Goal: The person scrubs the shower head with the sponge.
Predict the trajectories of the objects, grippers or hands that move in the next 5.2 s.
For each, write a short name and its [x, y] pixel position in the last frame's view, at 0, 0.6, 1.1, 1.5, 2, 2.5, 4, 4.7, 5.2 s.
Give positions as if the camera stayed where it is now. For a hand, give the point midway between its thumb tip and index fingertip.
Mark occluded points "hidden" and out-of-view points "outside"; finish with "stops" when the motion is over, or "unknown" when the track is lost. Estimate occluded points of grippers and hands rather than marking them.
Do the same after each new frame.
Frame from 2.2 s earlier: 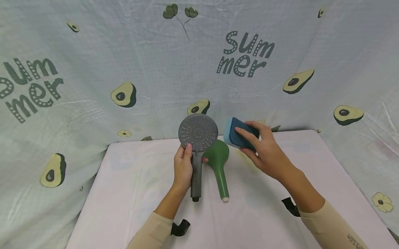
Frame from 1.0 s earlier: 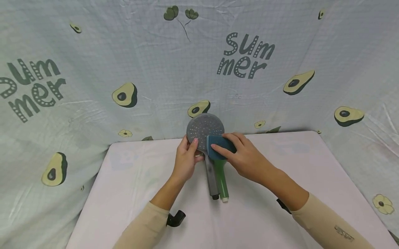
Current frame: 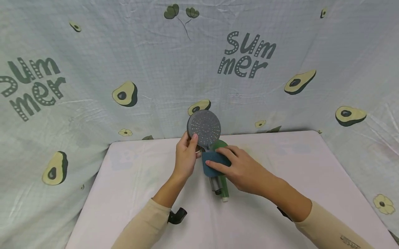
gray shower head: [206, 138] [205, 135] [204, 136] [202, 134] [206, 137] [204, 137] [201, 136] [195, 130] [198, 131]
blue sponge: [216, 164] [220, 156] [224, 144] [215, 183] [214, 155] [214, 177] [219, 151] [221, 168] [217, 154]
left hand: [194, 131] [192, 129] [193, 129] [189, 128] [195, 130] [195, 127] [188, 132] [180, 126] [183, 127]
right hand: [212, 169] [217, 162] [220, 151] [214, 185] [212, 159] [215, 179] [218, 154] [221, 169] [215, 158]

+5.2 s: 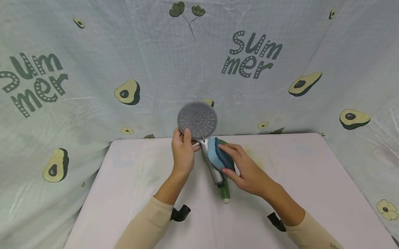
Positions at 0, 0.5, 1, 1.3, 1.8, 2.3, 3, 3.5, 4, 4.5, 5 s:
gray shower head: [201, 131] [197, 131] [196, 131] [194, 130] [197, 129] [199, 133] [196, 141] [196, 144] [205, 145] [206, 142] [206, 139]
blue sponge: [220, 155] [227, 177] [205, 185] [219, 182] [214, 184] [218, 157] [230, 155] [232, 156] [235, 155] [231, 145] [219, 137]
left hand: [186, 127] [182, 125] [181, 126] [178, 125] [182, 124] [181, 122] [180, 121] [191, 130] [194, 130] [199, 134] [200, 134]
right hand: [218, 159] [222, 183] [204, 194] [220, 187] [213, 187] [216, 162] [228, 158] [231, 159] [232, 158] [229, 149] [217, 142]

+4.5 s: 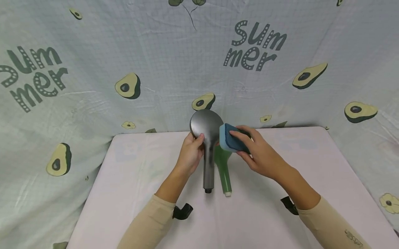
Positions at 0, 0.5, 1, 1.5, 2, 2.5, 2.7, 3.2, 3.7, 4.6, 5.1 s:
gray shower head: [208, 137] [208, 133] [207, 131] [205, 131] [206, 131] [200, 129] [202, 130] [202, 130] [196, 125] [197, 127] [199, 129]
blue sponge: [233, 139] [221, 132] [218, 161] [218, 162] [215, 150] [218, 176] [217, 157] [217, 139] [228, 167] [227, 170] [217, 176]
left hand: [201, 129] [202, 129] [196, 123] [195, 122] [199, 125] [189, 120] [189, 122] [188, 123] [181, 117] [181, 120] [184, 121]
right hand: [231, 143] [219, 136] [215, 166] [215, 167] [215, 155] [216, 180] [214, 162] [216, 142] [226, 171] [228, 173] [214, 183]

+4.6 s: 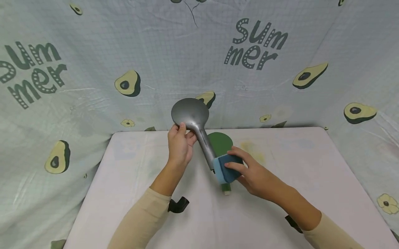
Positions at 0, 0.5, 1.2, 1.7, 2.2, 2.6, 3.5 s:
gray shower head: [197, 125] [199, 127] [194, 128] [189, 145] [187, 159] stops
blue sponge: [228, 169] [218, 174] [243, 164] [262, 148] [272, 145] [273, 145] [264, 150]
left hand: [182, 119] [184, 120] [180, 120] [177, 137] [176, 152] [176, 154] [172, 152]
right hand: [228, 172] [214, 181] [239, 170] [258, 153] [268, 150] [270, 148] [262, 151]

